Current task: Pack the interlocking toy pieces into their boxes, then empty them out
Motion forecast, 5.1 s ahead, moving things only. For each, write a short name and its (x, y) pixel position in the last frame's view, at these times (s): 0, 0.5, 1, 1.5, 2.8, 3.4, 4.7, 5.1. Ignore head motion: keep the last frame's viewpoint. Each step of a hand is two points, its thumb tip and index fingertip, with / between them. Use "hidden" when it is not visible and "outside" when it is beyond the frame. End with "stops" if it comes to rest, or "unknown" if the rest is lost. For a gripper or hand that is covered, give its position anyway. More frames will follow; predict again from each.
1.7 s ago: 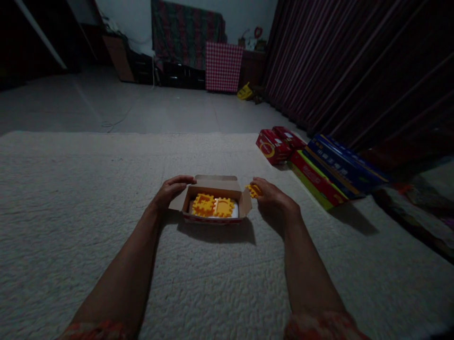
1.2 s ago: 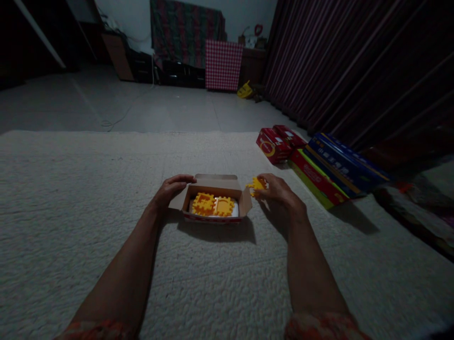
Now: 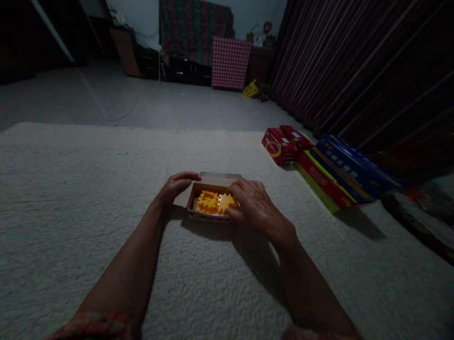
yellow interlocking piece with cutout: hidden (259, 190) (240, 193) (211, 198) (227, 204) (227, 204) hidden hidden
left hand: (192, 183)/(197, 178) (192, 183)/(196, 178) (192, 183)/(197, 178) (193, 183)/(197, 178) (183, 175)/(187, 170) (197, 186)/(196, 174) (189, 196)/(197, 179) (199, 202)/(200, 185)
right hand: (229, 207)/(227, 199) (268, 190)/(258, 184) unknown

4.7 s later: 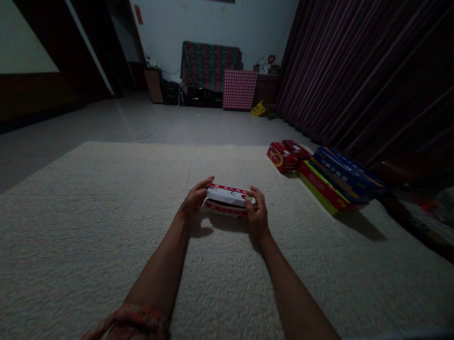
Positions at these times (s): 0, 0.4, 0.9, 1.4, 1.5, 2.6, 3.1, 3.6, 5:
white and red cardboard box: (229, 200) (229, 200) (230, 202) (230, 201) (229, 202) (214, 210) stops
left hand: (208, 190)/(214, 180) (215, 196)/(216, 184) (216, 196)/(219, 189) (216, 198)/(218, 187) (216, 198)/(216, 183) (198, 215)/(191, 193) (199, 218)/(192, 190) (201, 222)/(200, 190) (203, 216)/(209, 199)
right hand: (247, 199)/(246, 194) (247, 199)/(246, 193) (245, 203)/(244, 196) (240, 214)/(244, 198) (241, 213)/(244, 197) (227, 216)/(233, 194) (233, 218)/(233, 194) (231, 215)/(234, 191) (230, 215)/(229, 192)

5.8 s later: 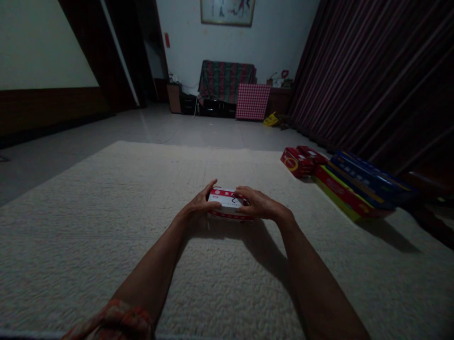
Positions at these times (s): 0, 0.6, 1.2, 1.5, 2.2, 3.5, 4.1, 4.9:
left hand: (221, 205)/(215, 180) (221, 205)/(217, 180) (222, 207)/(216, 179) (221, 204)/(217, 179) (221, 202)/(223, 188) (207, 185)/(209, 176) (205, 197)/(216, 189) (210, 197)/(217, 191)
right hand: (241, 210)/(232, 199) (236, 209)/(229, 197) (235, 203)/(228, 199) (236, 195)/(231, 196) (251, 204)/(244, 190) (253, 185)/(261, 175) (240, 205)/(245, 197) (265, 206)/(259, 196)

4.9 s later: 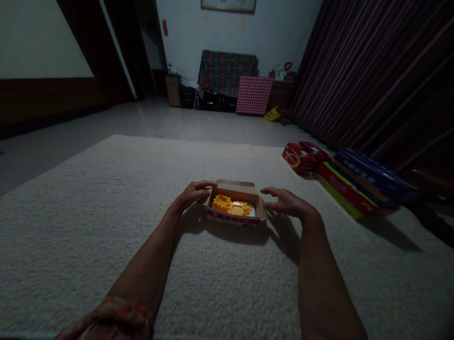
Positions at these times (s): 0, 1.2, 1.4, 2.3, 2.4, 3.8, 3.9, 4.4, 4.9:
stack of yellow interlocking pieces: (240, 209) (232, 208) (231, 208) (235, 201) (235, 201) (230, 162) (226, 160) (221, 167) (221, 167)
right hand: (265, 203)/(259, 193) (234, 209)/(244, 205) (233, 213)/(243, 206) (237, 216)/(242, 206) (237, 216)/(242, 207) (225, 173)/(231, 174) (221, 171)/(227, 171) (230, 167)/(231, 167) (235, 205)/(237, 213)

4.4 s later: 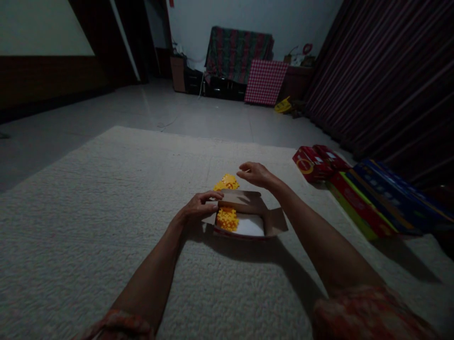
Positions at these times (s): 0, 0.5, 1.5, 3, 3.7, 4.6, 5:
stack of yellow interlocking pieces: (227, 219) (229, 221) (234, 216) (216, 184) stops
left hand: (219, 208)/(221, 202) (218, 209)/(221, 202) (219, 210)/(222, 202) (211, 198)/(215, 192) (222, 209)/(222, 181) (219, 211)/(224, 210) (220, 209)/(225, 203)
right hand: (238, 176)/(238, 174) (240, 219)/(242, 229) (233, 214)/(233, 221) (295, 195)/(289, 193) (263, 210)/(266, 196) (260, 243)/(258, 225) (260, 245)/(255, 226)

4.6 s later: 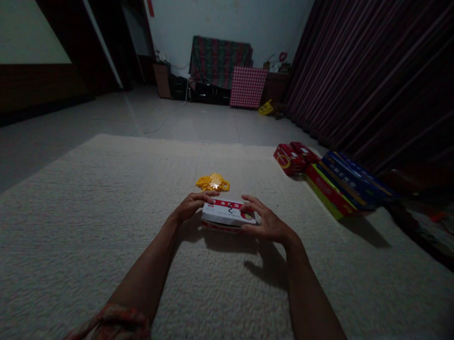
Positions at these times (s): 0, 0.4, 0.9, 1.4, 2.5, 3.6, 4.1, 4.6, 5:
white and red cardboard box: (228, 215) (227, 214) (236, 217) (313, 189) (324, 182) (311, 172) stops
red carton with gold ring logo: (287, 160) (287, 160) (287, 160) (287, 160) (287, 160) (287, 157) (286, 158) (265, 159) (249, 192)
left hand: (206, 206)/(211, 204) (207, 203)/(212, 198) (211, 197)/(211, 194) (225, 203)/(226, 199) unknown
right hand: (243, 228)/(241, 214) (244, 232)/(239, 215) (250, 232)/(245, 214) (306, 201)/(316, 191) (309, 192)/(318, 181) (285, 159)/(303, 156) (282, 158)/(299, 156) (268, 162)/(278, 158) (272, 194)/(270, 183)

